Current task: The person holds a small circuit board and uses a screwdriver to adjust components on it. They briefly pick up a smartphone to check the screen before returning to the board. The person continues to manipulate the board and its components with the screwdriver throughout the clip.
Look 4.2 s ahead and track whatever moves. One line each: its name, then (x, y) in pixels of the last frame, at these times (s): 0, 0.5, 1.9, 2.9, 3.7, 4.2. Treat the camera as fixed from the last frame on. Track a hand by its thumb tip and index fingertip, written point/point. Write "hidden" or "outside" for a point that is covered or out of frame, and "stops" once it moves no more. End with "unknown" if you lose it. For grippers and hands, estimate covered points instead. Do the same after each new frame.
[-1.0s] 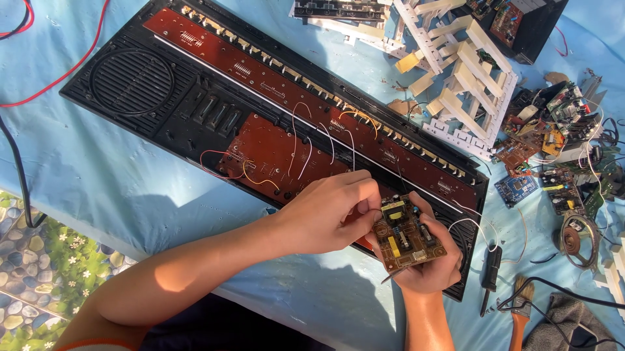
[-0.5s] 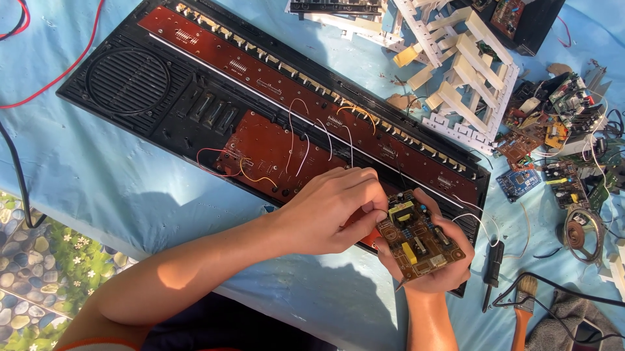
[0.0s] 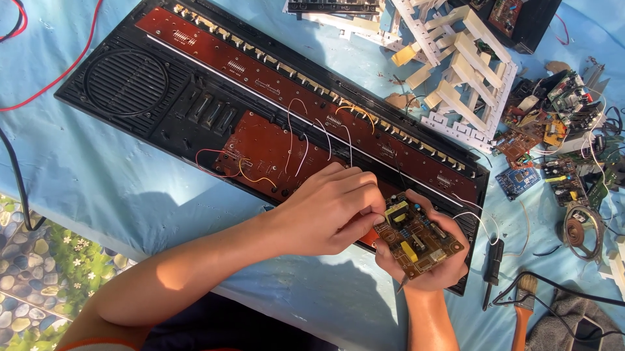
small brown circuit board with yellow components: (417, 238) (420, 241) (430, 229) (431, 230) (413, 226) (410, 225)
thin metal screwdriver: (403, 281) (401, 289) (433, 266) (429, 268) (451, 267) (426, 274)
left hand: (379, 214)/(374, 212) (379, 222)/(368, 219) (393, 232)/(394, 221) (393, 238)/(394, 226) (371, 202)/(379, 201) (387, 225)/(380, 203)
right hand: (379, 247)/(430, 217) (377, 248)/(435, 230) (401, 240)/(455, 207) (420, 235)/(420, 217) (403, 237)/(413, 204) (409, 247)/(417, 221)

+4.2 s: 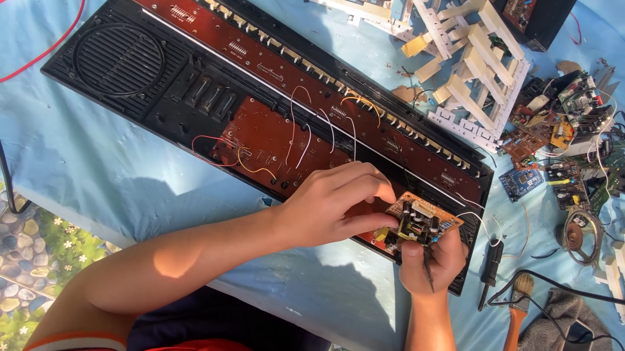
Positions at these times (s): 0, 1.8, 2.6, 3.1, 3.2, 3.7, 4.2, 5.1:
small brown circuit board with yellow components: (417, 223) (418, 229) (418, 226) (416, 225) (416, 225) (397, 213) (395, 213) (403, 216)
thin metal screwdriver: (429, 273) (433, 264) (459, 255) (460, 250) (459, 251) (444, 234) (442, 242) (443, 251)
left hand: (395, 223)/(389, 200) (388, 224)/(394, 209) (389, 227)/(393, 206) (391, 224)/(393, 206) (391, 223)/(394, 206) (376, 189)/(384, 197) (378, 198)/(380, 200) (378, 188)/(382, 202)
right hand: (413, 245)/(422, 218) (412, 251)/(410, 225) (419, 245)/(441, 224) (417, 246)/(426, 219) (418, 244)/(428, 210) (410, 223)/(406, 192) (407, 225)/(407, 190) (413, 229)/(411, 206)

